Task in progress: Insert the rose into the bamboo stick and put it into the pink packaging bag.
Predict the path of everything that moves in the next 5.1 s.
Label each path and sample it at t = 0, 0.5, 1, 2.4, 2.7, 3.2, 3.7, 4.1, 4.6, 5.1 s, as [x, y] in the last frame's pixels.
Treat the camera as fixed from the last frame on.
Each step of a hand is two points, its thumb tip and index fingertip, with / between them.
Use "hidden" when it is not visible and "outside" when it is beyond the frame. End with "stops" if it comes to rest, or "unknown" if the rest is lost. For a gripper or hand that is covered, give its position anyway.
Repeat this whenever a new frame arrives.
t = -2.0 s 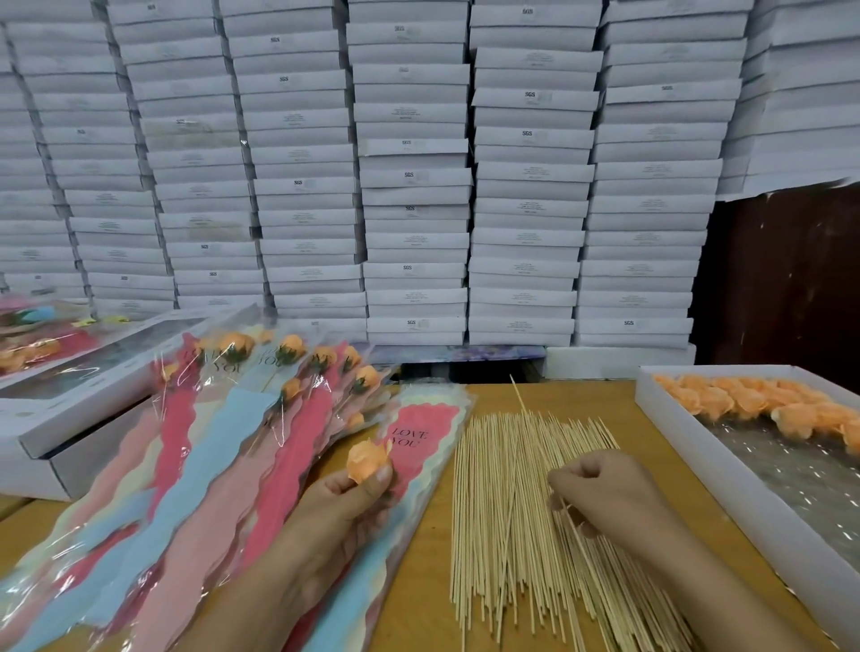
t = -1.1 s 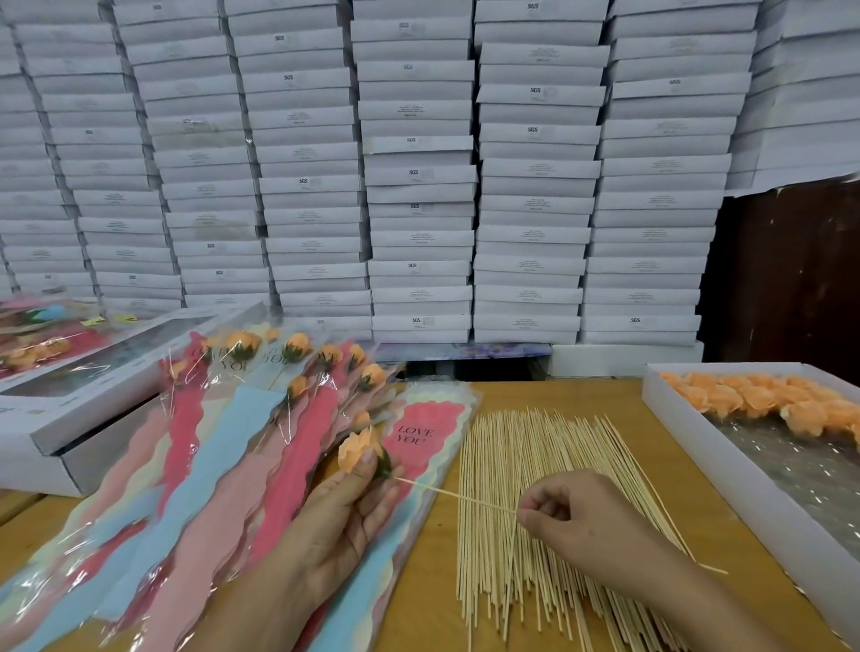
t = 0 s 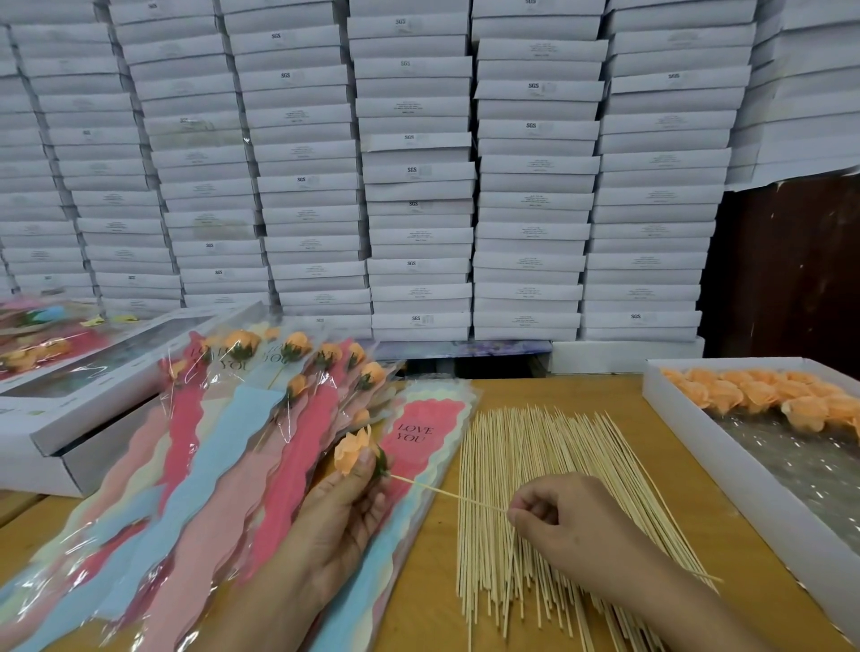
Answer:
orange rose head: [357, 453] [355, 453] [355, 452] [355, 448] [364, 437] [478, 335] [490, 334] [465, 363] [399, 397] [447, 365]
bamboo stick: [542, 522] [541, 522] [542, 523] [506, 550] [499, 547] [545, 500] [542, 499] [521, 512] [484, 527] [519, 516]
pink LOVE YOU packaging bag: [383, 505] [383, 505] [383, 505] [383, 505] [383, 505] [383, 505] [370, 520] [465, 581] [447, 582] [462, 606]
left hand: [375, 457]/[393, 462] [375, 458]/[392, 458] [375, 458]/[394, 459] [369, 455]/[385, 452] [378, 449]/[397, 452] [365, 503]/[344, 481] [360, 493]/[352, 511] [453, 548]/[467, 534] [431, 488]/[445, 503] [466, 538]/[449, 545]
right hand: [505, 509]/[513, 532] [507, 509]/[512, 532] [505, 509]/[510, 531] [492, 528]/[485, 559] [488, 537]/[479, 558] [528, 478]/[509, 478] [526, 479]/[511, 482] [504, 503]/[486, 504] [478, 546]/[471, 556] [502, 511]/[487, 516]

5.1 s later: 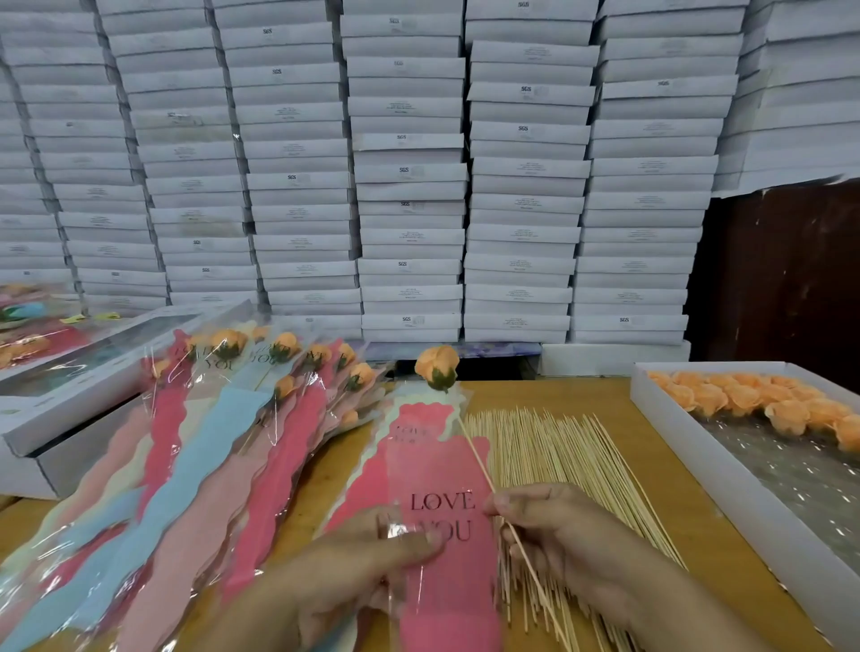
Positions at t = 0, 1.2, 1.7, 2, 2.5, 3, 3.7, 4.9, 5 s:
orange rose head: [437, 366] [495, 317] [622, 120] [546, 171] [495, 239] [492, 278] [491, 314] [459, 425] [466, 429]
bamboo stick: [507, 519] [516, 496] [537, 322] [508, 351] [465, 421] [457, 451] [456, 485] [445, 588] [448, 592]
pink LOVE YOU packaging bag: [447, 612] [400, 629] [392, 650] [389, 651] [405, 648] [407, 646] stops
left hand: [453, 541]/[436, 548] [440, 532]/[431, 506] [449, 546]/[443, 517] [445, 540]/[441, 515] [427, 484]/[445, 512] [453, 549]/[437, 523] [457, 552]/[441, 520] [454, 569]/[432, 525] [459, 571]/[443, 527]
right hand: [489, 514]/[475, 519] [504, 474]/[487, 470] [545, 279]/[536, 279] [501, 323]/[495, 323] [459, 387]/[455, 384] [457, 412]/[451, 410] [484, 363]/[460, 350] [488, 402]/[470, 396] [472, 403]/[471, 367]

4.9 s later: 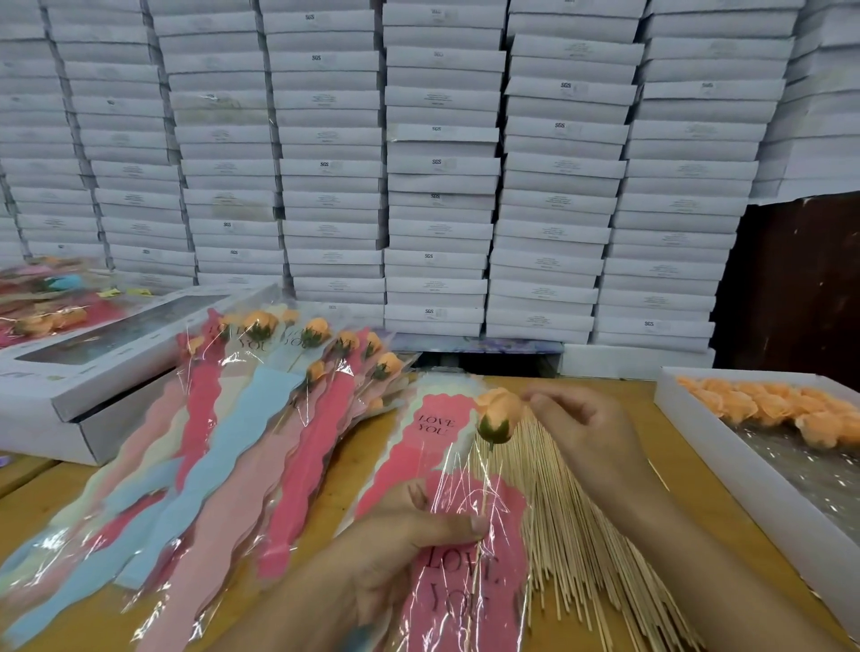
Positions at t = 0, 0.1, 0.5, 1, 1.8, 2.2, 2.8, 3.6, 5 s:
orange rose head: [499, 414] [503, 420] [481, 461] [470, 480] [471, 511] [473, 512] [466, 547] [463, 483] [580, 379]
bamboo stick: [481, 571] [483, 576] [482, 602] [466, 618] [471, 622] [469, 623] [458, 628] [475, 615] [530, 476]
pink LOVE YOU packaging bag: [464, 621] [466, 621] [462, 625] [455, 626] [463, 622] [464, 623] [443, 620] [464, 601] [500, 507]
left hand: [493, 553]/[466, 510] [498, 555]/[476, 513] [494, 545]/[491, 525] [489, 510]/[484, 511] [486, 507]/[482, 495] [474, 484]/[488, 498] [441, 471]/[469, 484] [432, 428]/[475, 445] [516, 564]/[516, 567]
right hand: [528, 394]/[511, 386] [513, 393]/[511, 359] [486, 443]/[473, 425] [479, 464]/[468, 446] [478, 482]/[471, 444] [478, 487]/[480, 444] [476, 497]/[465, 457] [462, 530]/[458, 522] [524, 462]/[515, 451]

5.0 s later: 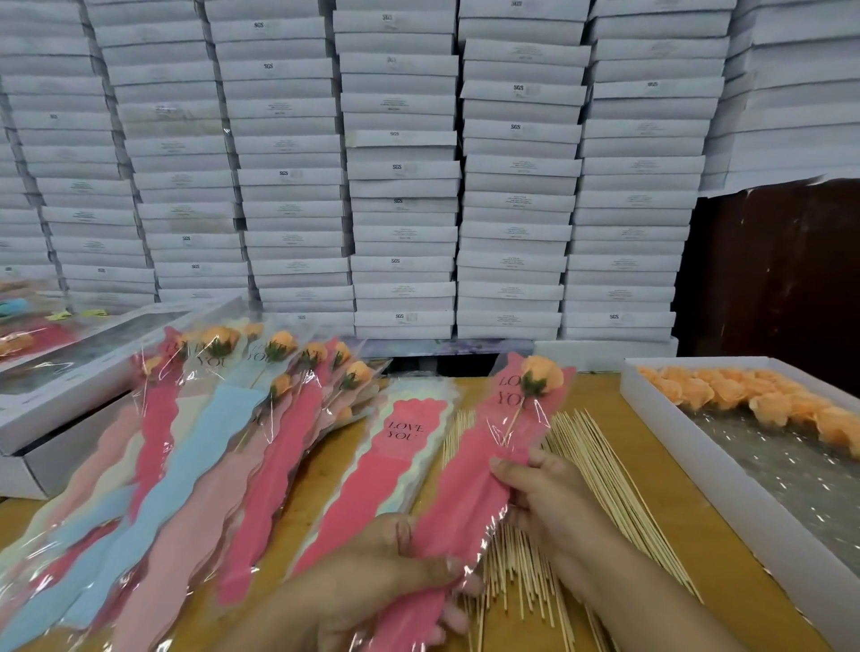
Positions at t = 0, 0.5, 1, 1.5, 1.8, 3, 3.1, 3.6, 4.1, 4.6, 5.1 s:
orange rose head: [540, 376] [575, 360] [363, 262] [252, 337] [260, 343] stops
bamboo stick: [490, 477] [506, 459] [309, 385] [198, 428] [203, 427] hidden hidden hidden hidden hidden hidden
pink LOVE YOU packaging bag: [462, 511] [473, 496] [284, 421] [152, 452] [168, 467] stops
orange rose head: hidden hidden hidden hidden hidden hidden hidden hidden [483, 484] [397, 472] [405, 476]
left hand: [474, 568]/[479, 570] [473, 567]/[483, 552] [293, 452]/[296, 454] [180, 471]/[158, 438] [197, 462]/[173, 446] unknown
right hand: [485, 464]/[477, 453] [487, 464]/[483, 458] [504, 438]/[495, 434] [509, 455]/[497, 437] [514, 453]/[500, 436] unknown

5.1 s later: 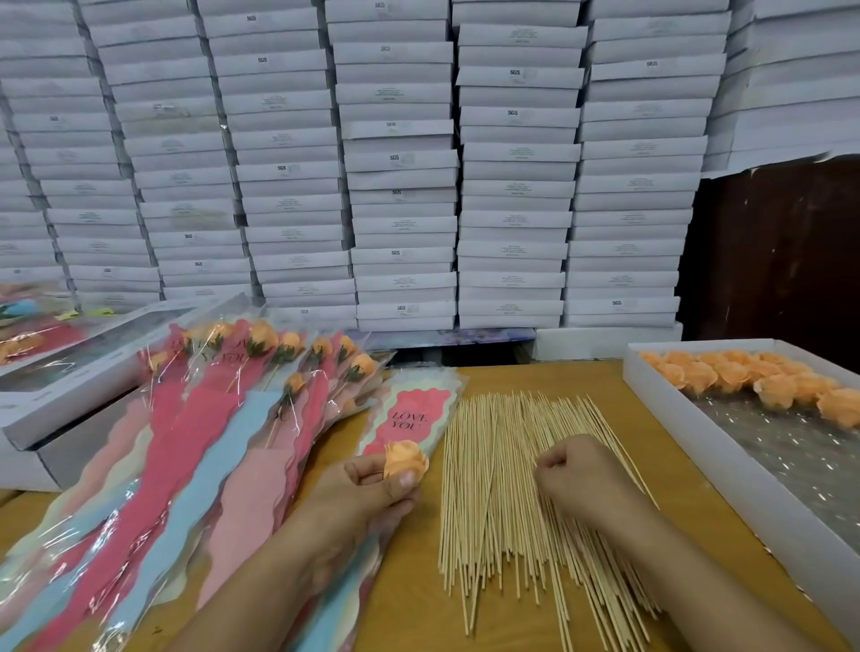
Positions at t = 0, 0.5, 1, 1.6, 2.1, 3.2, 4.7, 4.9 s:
orange rose head: [404, 462] [381, 449] [356, 437] [346, 438] [347, 438] [344, 438] [327, 433] [328, 433]
bamboo stick: [548, 487] [533, 459] [537, 472] [535, 488] [533, 491] [531, 490] [501, 495] [501, 492]
left hand: [417, 481]/[419, 469] [393, 468]/[408, 468] [369, 446]/[394, 446] [356, 440]/[374, 436] [357, 441]/[377, 437] [357, 440]/[372, 437] [336, 431]/[356, 424] [337, 433]/[357, 427]
right hand: [540, 472]/[543, 491] [531, 458]/[517, 457] [543, 473]/[527, 473] [543, 492]/[529, 499] [538, 495]/[529, 508] [534, 492]/[528, 511] [497, 487]/[490, 516] [488, 489]/[489, 503]

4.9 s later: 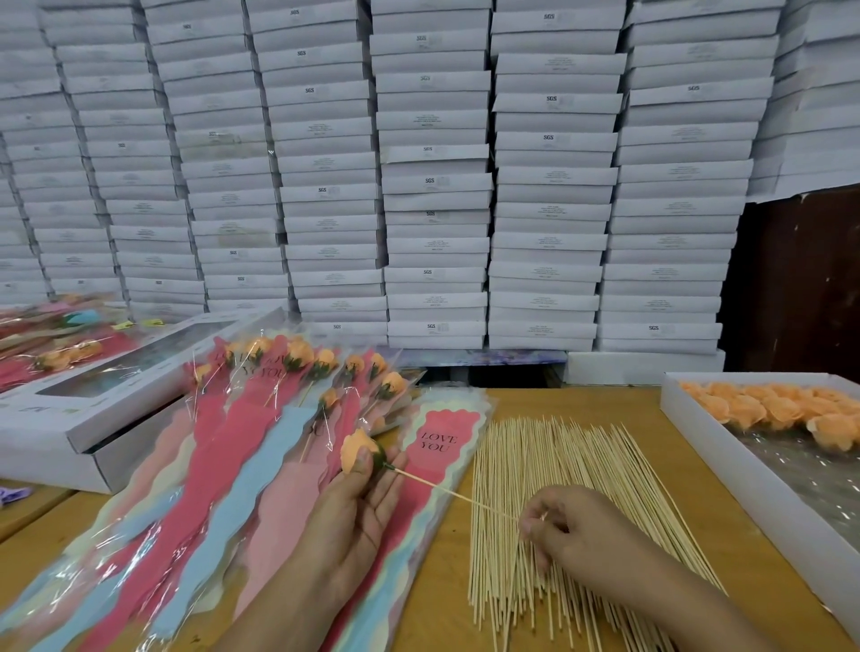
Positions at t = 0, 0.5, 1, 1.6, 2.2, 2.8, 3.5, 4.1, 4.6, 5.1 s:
orange rose head: [361, 453] [360, 454] [363, 453] [390, 425] [507, 324] [507, 326] [505, 326] [481, 366] [400, 372] [456, 356]
bamboo stick: [533, 524] [535, 518] [532, 530] [511, 549] [562, 499] [562, 500] [562, 501] [533, 521] [488, 525] [510, 513]
pink LOVE YOU packaging bag: [400, 518] [400, 518] [400, 518] [400, 518] [400, 518] [387, 523] [386, 521] [492, 591] [455, 602] [469, 623]
left hand: [370, 453]/[389, 448] [371, 452]/[389, 446] [372, 454]/[392, 447] [385, 443]/[406, 464] [387, 515]/[366, 493] [377, 506]/[352, 534] [379, 494]/[362, 513] [475, 601]/[504, 582] [435, 498]/[453, 497] [462, 512]/[477, 526]
right hand: [520, 520]/[520, 535] [522, 509]/[530, 539] [525, 518]/[524, 552] [520, 572]/[511, 577] [548, 491]/[533, 483] [545, 486]/[533, 485] [545, 488]/[533, 483] [518, 520]/[501, 509] [490, 562]/[478, 557] [503, 532]/[491, 528]

